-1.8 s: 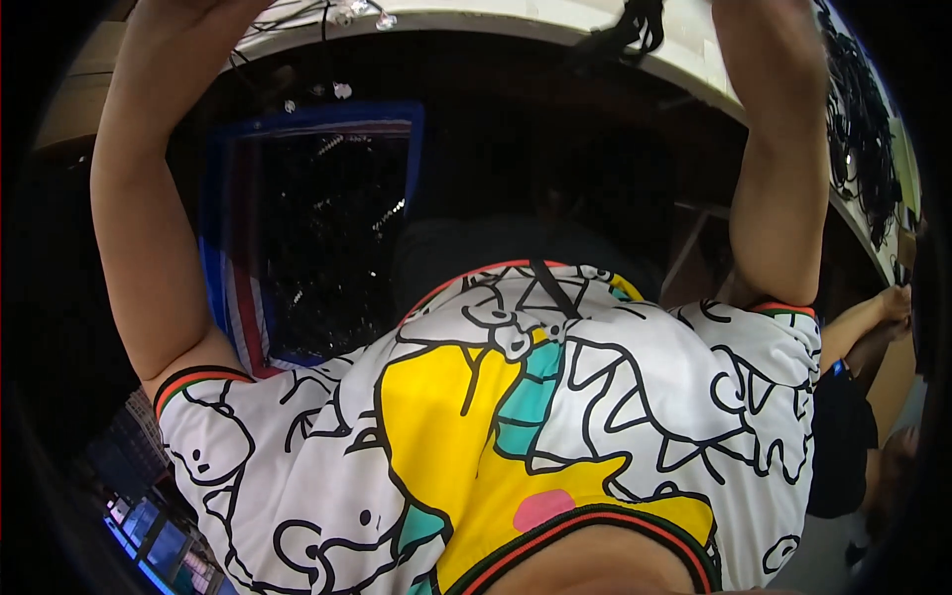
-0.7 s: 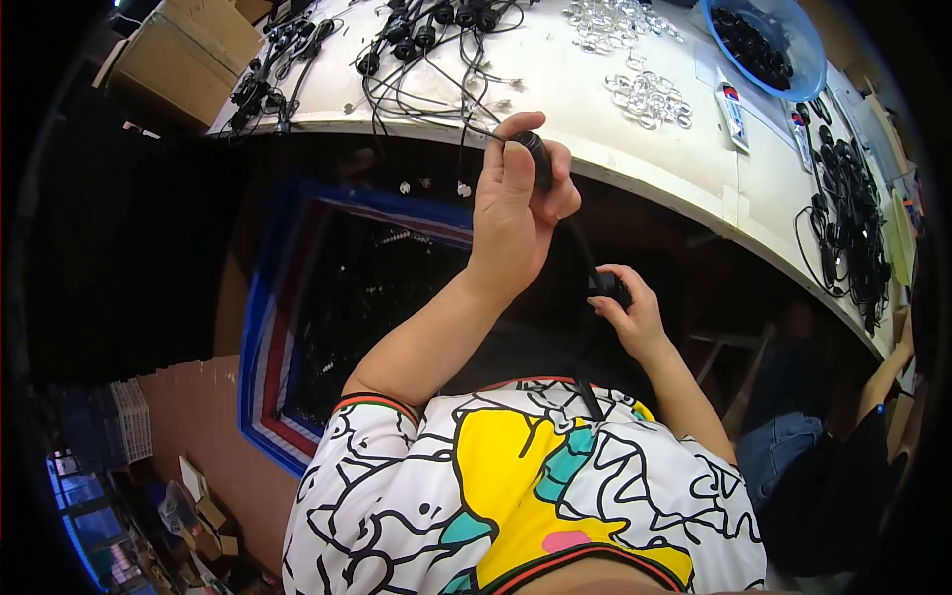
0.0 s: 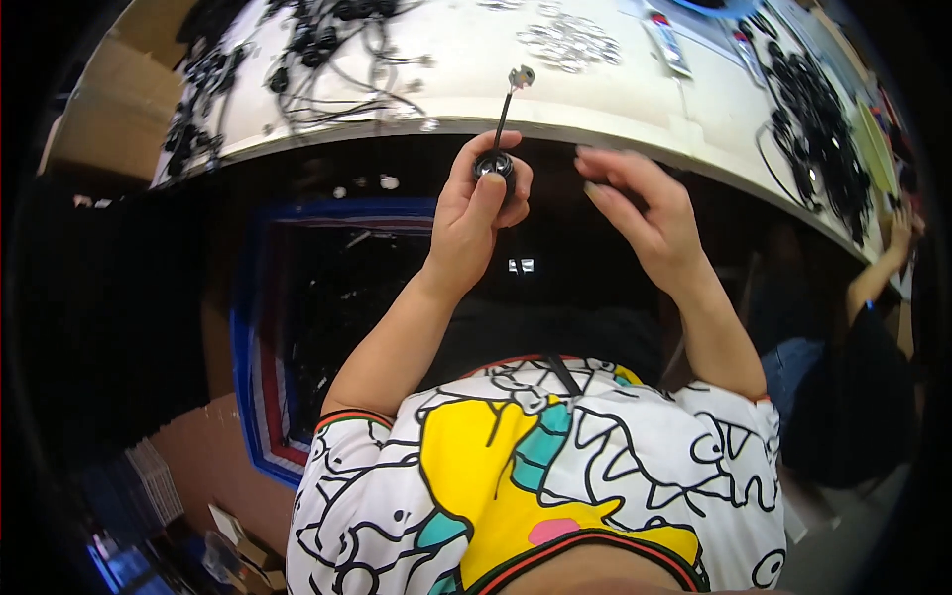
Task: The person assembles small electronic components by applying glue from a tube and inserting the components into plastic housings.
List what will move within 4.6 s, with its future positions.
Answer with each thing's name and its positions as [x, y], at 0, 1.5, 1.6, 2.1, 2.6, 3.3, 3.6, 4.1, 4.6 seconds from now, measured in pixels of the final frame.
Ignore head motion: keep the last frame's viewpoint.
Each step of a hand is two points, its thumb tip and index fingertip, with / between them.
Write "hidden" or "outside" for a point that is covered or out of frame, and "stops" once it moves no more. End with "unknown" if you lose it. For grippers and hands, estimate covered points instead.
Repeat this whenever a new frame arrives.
black lamp housing with cable and LED: [495, 168] [567, 251] [565, 249] [572, 256] [580, 238] [570, 212] [551, 201] [568, 222] [568, 219]
left hand: [496, 172]/[516, 138] [546, 244]/[548, 249] [542, 236]/[547, 245] [563, 261]/[569, 277] [566, 248]/[580, 259] [559, 220]/[566, 212] [543, 201]/[548, 191] [571, 251]/[579, 256] [554, 197]/[563, 191]
right hand: [599, 199]/[587, 158] [590, 249]/[583, 255] [590, 248]/[583, 253] [587, 253]/[583, 258] [601, 238]/[598, 228] [589, 214]/[589, 211] [573, 198]/[575, 196] [623, 167]/[621, 162] [585, 194]/[587, 190]

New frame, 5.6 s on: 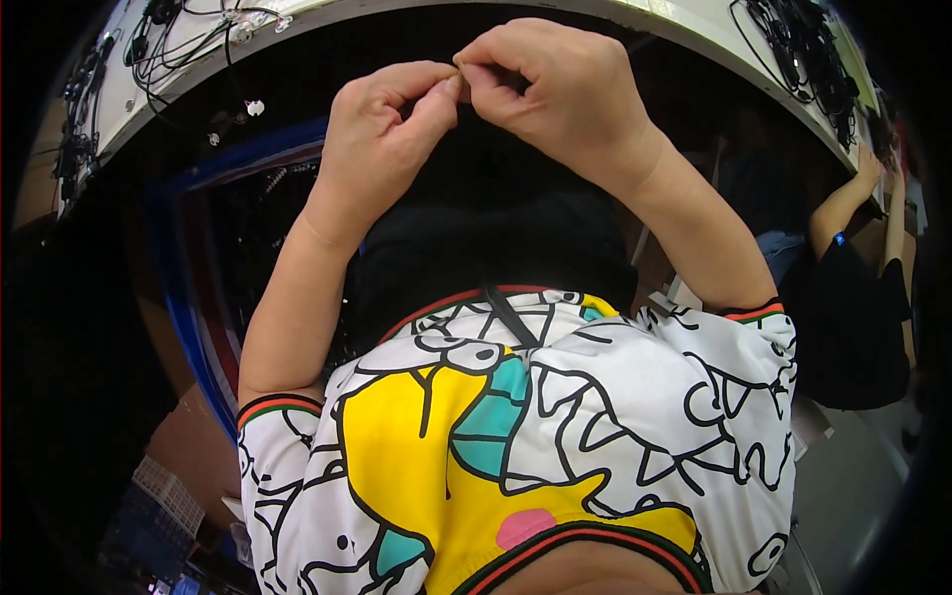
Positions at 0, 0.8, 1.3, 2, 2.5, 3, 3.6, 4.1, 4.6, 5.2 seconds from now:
black lamp housing with cable and LED: [460, 77] [468, 84] [486, 96] [464, 108] [474, 114] [482, 127] [479, 98] [469, 73] [508, 118] [427, 12]
left hand: [451, 89]/[460, 92] [470, 118]/[489, 122] [482, 121]/[498, 135] [439, 114]/[445, 113] [452, 117]/[441, 117] [461, 127]/[462, 123] [467, 110]/[472, 106] [460, 86]/[469, 88] [474, 113]/[454, 64] [478, 8]/[476, 3]
right hand: [476, 69]/[476, 59] [503, 101]/[506, 96] [523, 45]/[508, 21] [489, 95]/[483, 106] [482, 107]/[487, 121] [490, 102]/[495, 120] [500, 95]/[487, 77] [505, 103]/[492, 83] [503, 69]/[482, 61] [592, 33]/[556, 3]

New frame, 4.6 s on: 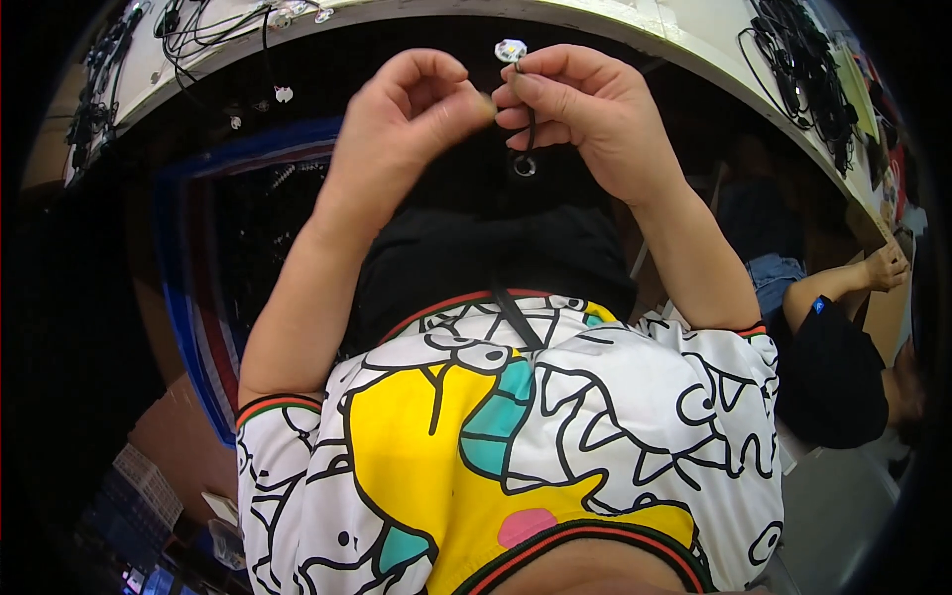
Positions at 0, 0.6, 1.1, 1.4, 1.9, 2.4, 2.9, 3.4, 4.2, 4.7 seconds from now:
black lamp housing with cable and LED: [528, 134] [466, 26] outside outside outside outside [502, 18] [504, 23] stops
left hand: [497, 126]/[481, 78] [513, 27]/[510, 23] [539, 1]/outside [512, 4]/[492, 2] [512, 18]/outside outside/[495, 3] [545, 40]/[528, 18] [547, 43]/[532, 25] [553, 46]/[537, 24] [557, 50]/[541, 27]
right hand: [528, 87]/[509, 78] [612, 60]/[583, 30] outside outside outside outside [622, 17]/[632, 47] [609, 9]/[613, 45] [583, 9]/[593, 38] [586, 5]/[591, 35]

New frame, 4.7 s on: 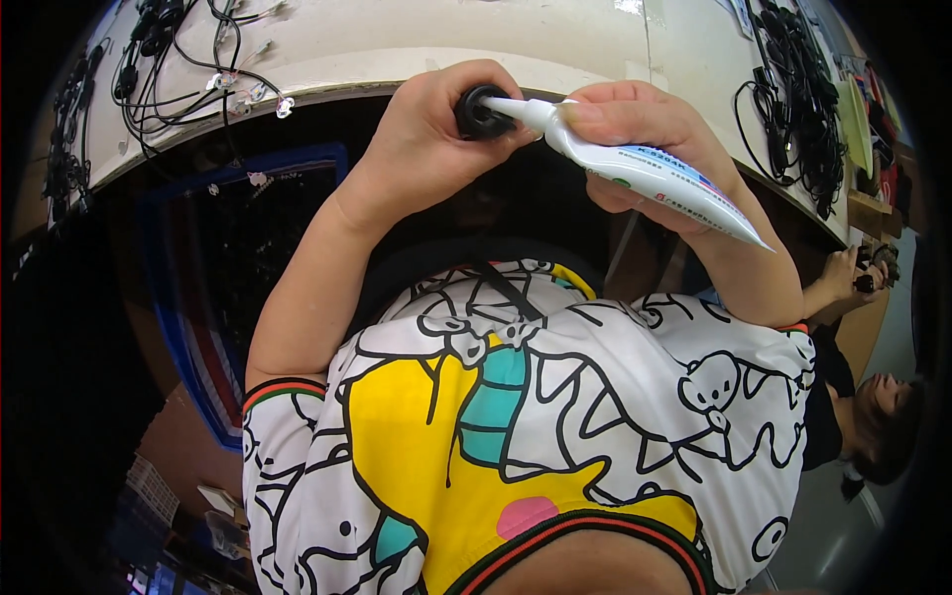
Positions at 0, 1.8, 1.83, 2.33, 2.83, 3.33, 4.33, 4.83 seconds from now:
black lamp housing with cable and LED: [482, 113] [480, 69] [477, 75] [436, 90] [461, 75] [483, 98] [477, 157] [470, 165]
white glue tube: [650, 174] [680, 113] [678, 84] outside outside stops
left hand: [530, 141]/[516, 115] [514, 109]/[517, 69] [508, 106]/[516, 64] [462, 126]/[472, 44] [517, 120]/[514, 5] [538, 165]/[554, 57] [496, 227]/[530, 160] [476, 200]/[498, 165]
right hand: [566, 112]/[567, 142] [640, 48]/[618, 73] [650, 23]/[625, 47] outside [453, 204]/[441, 193] [457, 208]/[455, 204] [499, 186]/[476, 162] [506, 179]/[494, 172]

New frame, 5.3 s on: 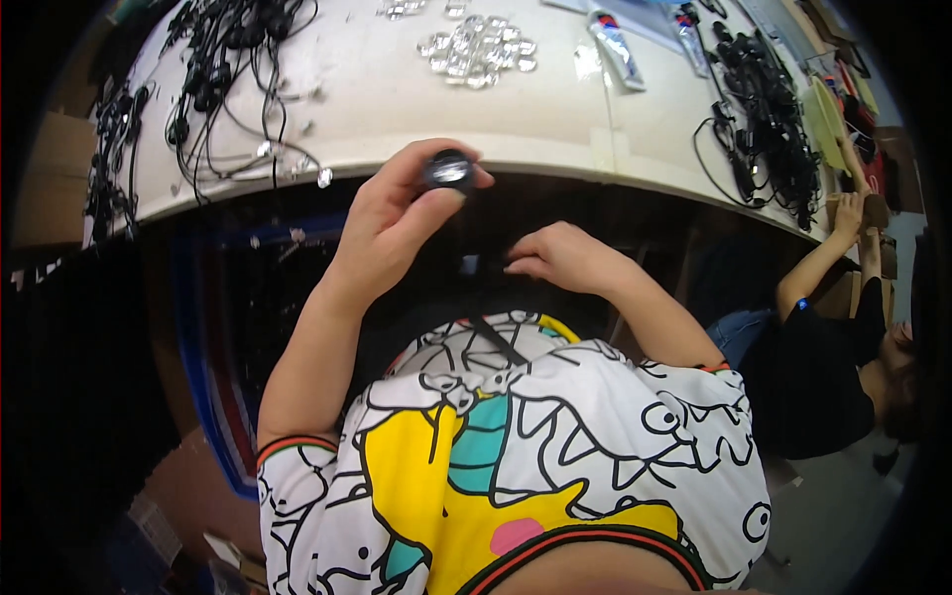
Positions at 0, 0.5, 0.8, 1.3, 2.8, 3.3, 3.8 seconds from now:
black lamp housing with cable and LED: [449, 173] [406, 138] [434, 138] [482, 160] hidden [403, 168] [453, 176]
clear round lens: hidden hidden [525, 62] [487, 151] hidden [403, 159] hidden
black ring cap: hidden hidden hidden hidden hidden [509, 88] [456, 148]
left hand: [455, 191]/[469, 154] [431, 163]/[424, 110] [446, 163]/[454, 126] [487, 186]/[494, 162] [248, 132]/[325, 89] [408, 190]/[430, 160] [458, 195]/[468, 178]
right hand: [519, 253]/[517, 247] [521, 66]/[537, 59] [533, 77]/[534, 68] [511, 159]/[495, 131] outside [513, 82]/[503, 57] [483, 160]/[449, 129]

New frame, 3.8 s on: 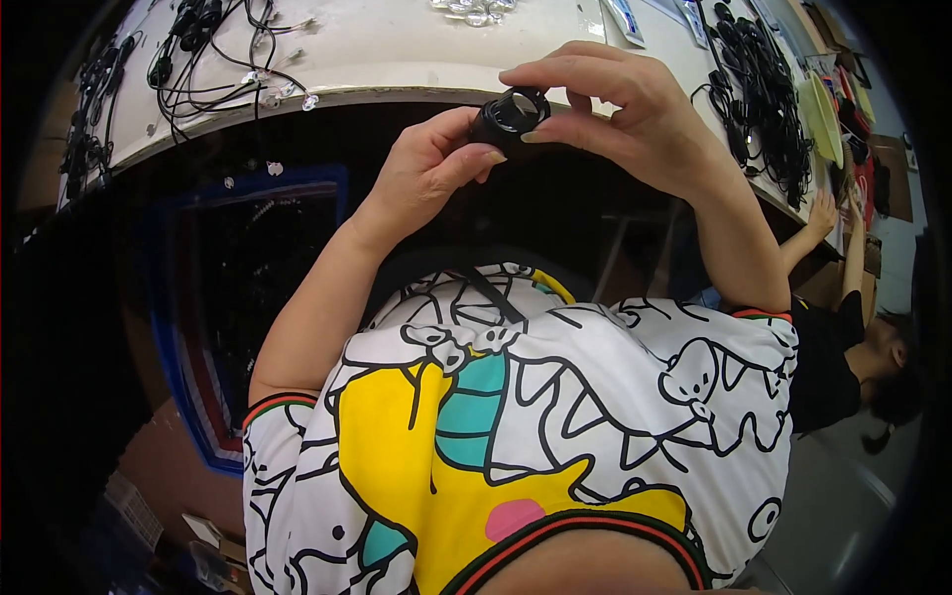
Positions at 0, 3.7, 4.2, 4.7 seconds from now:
left hand: [498, 153]/[509, 137] [332, 164]/[324, 112] [351, 194]/[348, 148] [331, 261]/[339, 231]

